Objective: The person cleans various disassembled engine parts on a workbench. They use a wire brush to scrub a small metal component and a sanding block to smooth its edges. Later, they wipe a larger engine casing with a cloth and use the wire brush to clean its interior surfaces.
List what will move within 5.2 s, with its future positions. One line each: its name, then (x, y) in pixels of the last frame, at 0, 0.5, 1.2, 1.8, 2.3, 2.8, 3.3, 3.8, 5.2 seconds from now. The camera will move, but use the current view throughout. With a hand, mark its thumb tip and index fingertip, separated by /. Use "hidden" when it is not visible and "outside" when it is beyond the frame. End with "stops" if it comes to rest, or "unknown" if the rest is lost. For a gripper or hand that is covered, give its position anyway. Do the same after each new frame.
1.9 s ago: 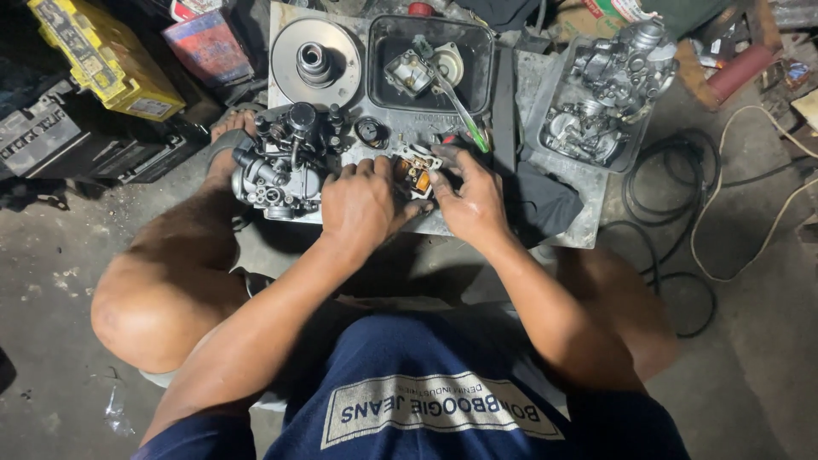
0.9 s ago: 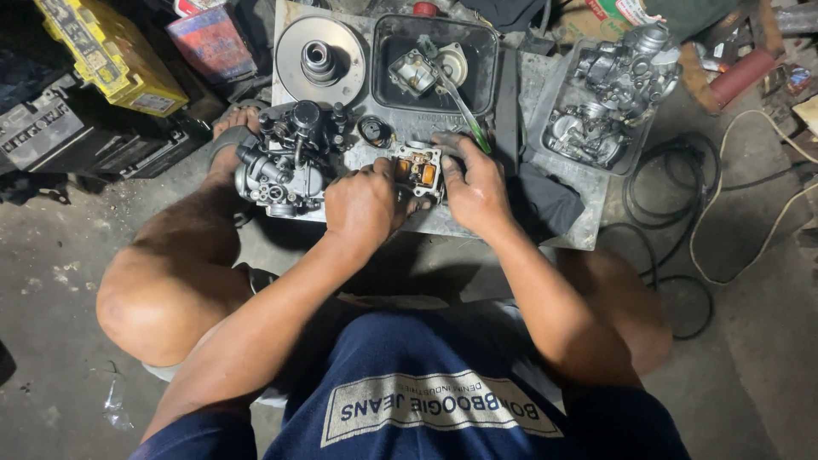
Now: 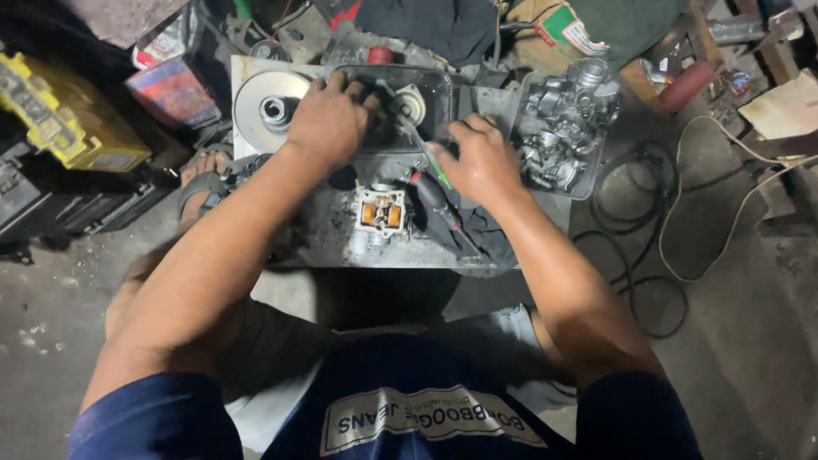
silver carburetor float bowl: (381, 102) (376, 96) (366, 85) (379, 96) (398, 100) (393, 108) (389, 108) (394, 107) (397, 102)
green-handled toothbrush: (423, 149) (434, 124) (446, 102) (460, 76) (456, 94) (450, 100) (437, 111) (470, 86) (462, 90)
left hand: (360, 115)/(372, 103) (353, 116)/(353, 123) (360, 95)/(359, 100) (382, 112)/(376, 107) (374, 115)/(369, 110) (362, 129)/(371, 116) (380, 136)/(387, 113) (364, 132)/(370, 114) (381, 135)/(378, 112)
right hand: (430, 145)/(449, 128) (428, 136)/(441, 125) (435, 156)/(438, 150) (478, 88)/(473, 94) (467, 98)/(474, 103) (437, 104)/(456, 109) (416, 113)/(436, 111) (467, 90)/(485, 91) (459, 90)/(475, 92)

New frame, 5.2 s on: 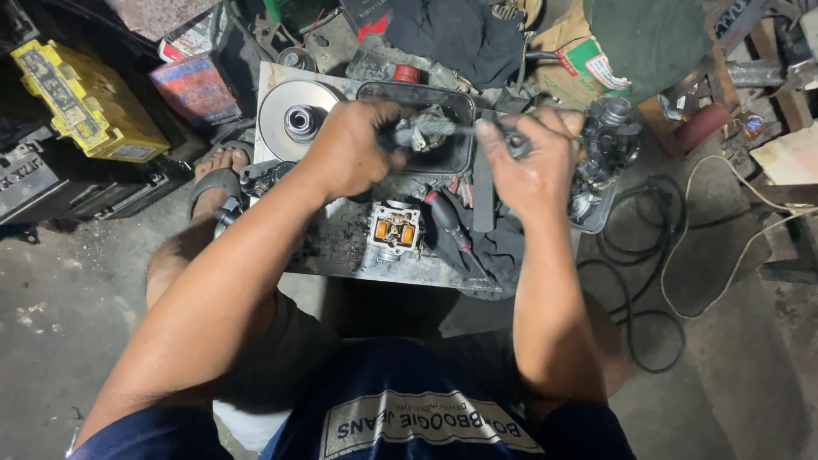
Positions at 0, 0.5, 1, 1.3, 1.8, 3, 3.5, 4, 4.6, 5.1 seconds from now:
silver carburetor float bowl: (419, 132) (416, 130) (422, 117) (416, 108) (398, 98) (407, 103) (408, 98) (425, 115) (424, 125) (424, 135)
green-handled toothbrush: (488, 132) (494, 128) (460, 131) (456, 132) (484, 128) (485, 140) (487, 142) (491, 141) (491, 140) (510, 128)
left hand: (400, 161)/(400, 138) (399, 158)/(392, 135) (407, 119)/(394, 112) (399, 86)/(422, 85) (373, 85)/(382, 73) (382, 78)/(392, 73) (385, 75)/(364, 68) (403, 89)/(405, 94) (402, 93)/(416, 94) (410, 102)/(417, 98)
right hand: (483, 127)/(498, 129) (486, 125)/(504, 125) (452, 126)/(467, 140) (446, 130)/(461, 133) (475, 124)/(486, 129) (469, 135)/(483, 134) (468, 139)/(485, 136) (477, 141)/(496, 133) (477, 141)/(486, 134) (500, 124)/(509, 118)

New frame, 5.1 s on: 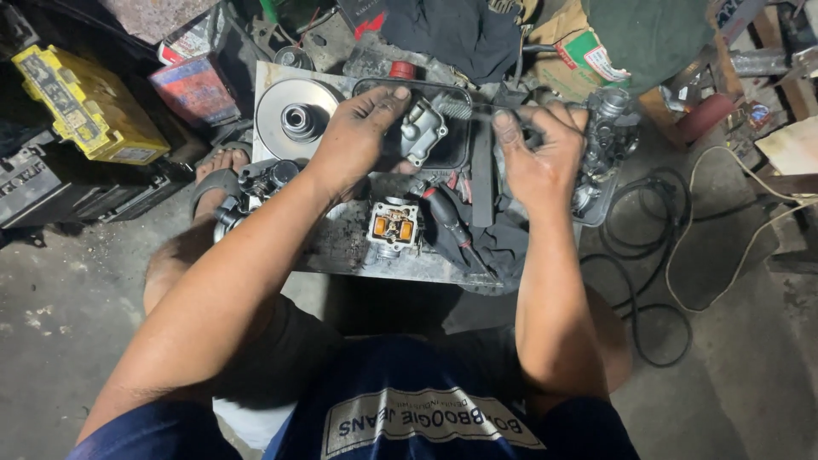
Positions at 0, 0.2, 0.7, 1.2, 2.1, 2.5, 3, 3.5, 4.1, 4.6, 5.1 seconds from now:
silver carburetor float bowl: (422, 132) (422, 135) (423, 134) (415, 127) (387, 107) (405, 120) (390, 98) (393, 99) (401, 100) stops
green-handled toothbrush: (509, 123) (483, 136) (496, 131) (518, 122) (485, 122) (458, 128) (488, 120) (479, 120) (489, 119) stops
left hand: (407, 98)/(415, 94) (414, 98)/(424, 110) (407, 102)/(414, 107) (401, 89)/(414, 106) (386, 136)/(379, 88) (405, 149)/(404, 101) (394, 127)/(385, 86) (393, 127)/(386, 89) (413, 115)/(396, 90) (408, 121)/(393, 94) (411, 120)/(395, 97)
right hand: (498, 119)/(508, 113) (466, 135)/(484, 128) (481, 130)/(499, 122) (500, 112)/(517, 114) (471, 112)/(489, 131) (448, 120)/(465, 130) (477, 109)/(491, 125) (463, 108)/(475, 119) (470, 110)/(487, 117) (469, 110)/(480, 117) (474, 113)/(491, 117)

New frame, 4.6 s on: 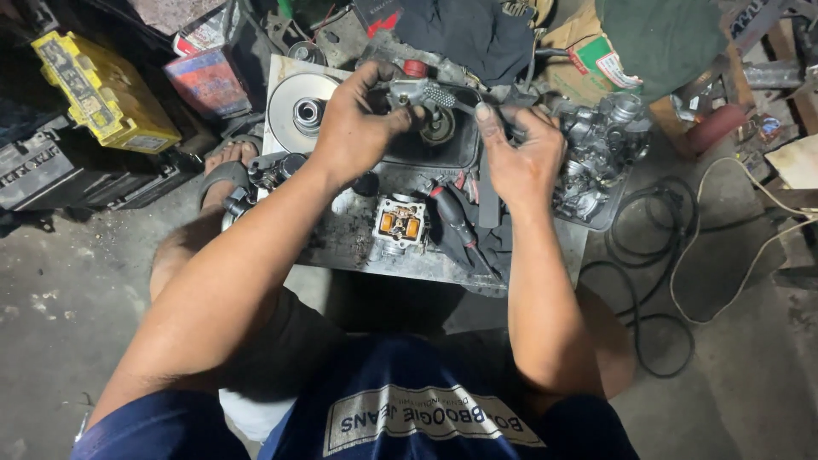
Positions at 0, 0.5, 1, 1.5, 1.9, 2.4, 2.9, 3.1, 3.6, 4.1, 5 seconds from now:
silver carburetor float bowl: (408, 97) (411, 99) (416, 103) (423, 106) (416, 96) (418, 99) (423, 113) (433, 126) (432, 123) (434, 124) (425, 123)
green-handled toothbrush: (493, 115) (498, 119) (494, 120) (503, 122) (520, 120) (519, 124) (505, 116) (500, 121) (518, 131) (502, 136) (497, 127)
left hand: (418, 117)/(404, 89) (420, 117)/(406, 93) (421, 124)/(410, 97) (415, 119)/(408, 84) (415, 104)/(401, 77) (414, 115)/(408, 84) (427, 153)/(412, 83) (432, 154)/(422, 111) (424, 154)/(418, 116) (423, 148)/(423, 132) (413, 151)/(409, 92)
right hand: (480, 108)/(489, 116) (484, 111)/(500, 117) (481, 110)/(496, 121) (493, 110)/(497, 128) (513, 109)/(525, 139) (503, 115)/(526, 122) (500, 108)/(502, 116) (492, 114)/(502, 118) (505, 125)/(527, 125) (483, 130)/(506, 127) (482, 119)/(495, 126)

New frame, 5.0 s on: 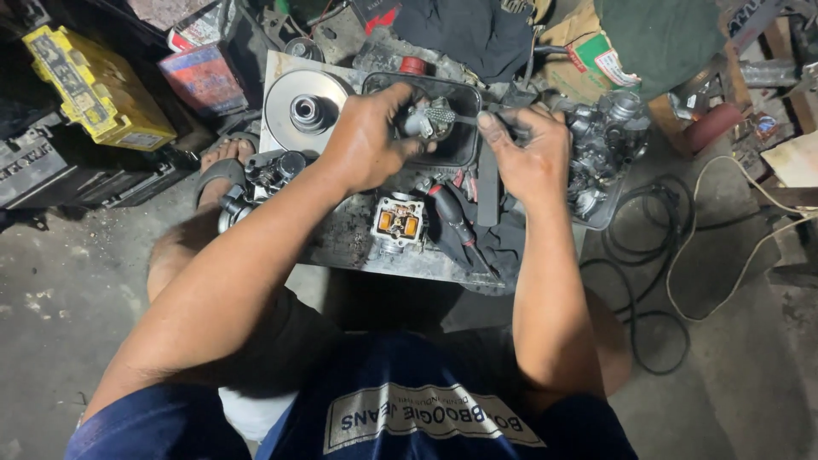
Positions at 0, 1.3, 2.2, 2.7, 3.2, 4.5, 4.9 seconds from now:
silver carburetor float bowl: (423, 120) (431, 122) (522, 263) (512, 261) (510, 228) stops
green-handled toothbrush: (496, 124) (467, 152) (435, 145) stops
dark gray cloth: (504, 244) (504, 244) (504, 244) (531, 233) (528, 221) (513, 234) (506, 237)
left hand: (411, 149)/(407, 89) (452, 146)/(425, 114) (532, 275)/(516, 249) (512, 258)/(512, 249) (506, 226)/(509, 220) stops
right hand: (481, 117)/(494, 123) (494, 149)/(499, 140) (537, 287)/(551, 283) (539, 277)/(538, 273) (530, 241)/(549, 230) (543, 231)/(545, 221) (549, 220)/(545, 213)

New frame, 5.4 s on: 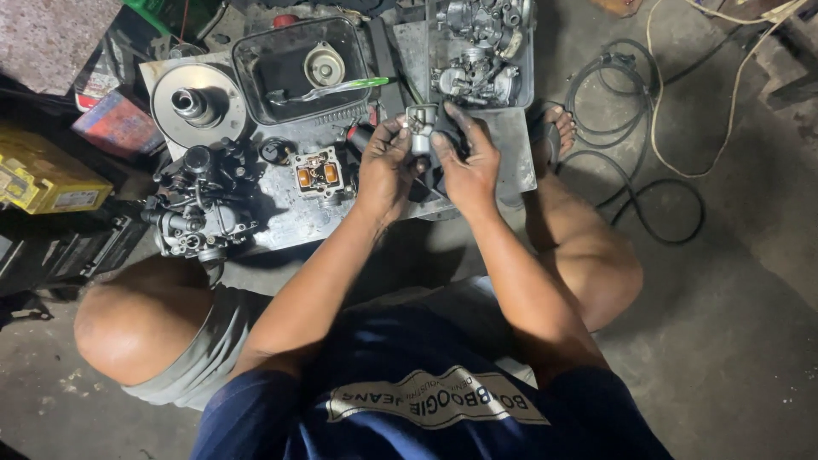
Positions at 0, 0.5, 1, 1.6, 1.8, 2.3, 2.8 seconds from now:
dark gray cloth: (444, 138) (448, 165) (444, 145) (447, 154) (447, 156) (442, 143) (443, 129)
left hand: (406, 129)/(409, 123) (419, 140)/(419, 127) (407, 134)/(410, 124) (413, 140)/(416, 124) (410, 138)/(413, 128) (402, 134)/(400, 129) (406, 139)/(403, 129)
right hand: (434, 134)/(446, 106) (470, 108)/(466, 112) (442, 131)/(448, 103) (458, 114)/(455, 115) (464, 115)/(459, 115) (441, 128)/(447, 118) (446, 120)/(450, 110)

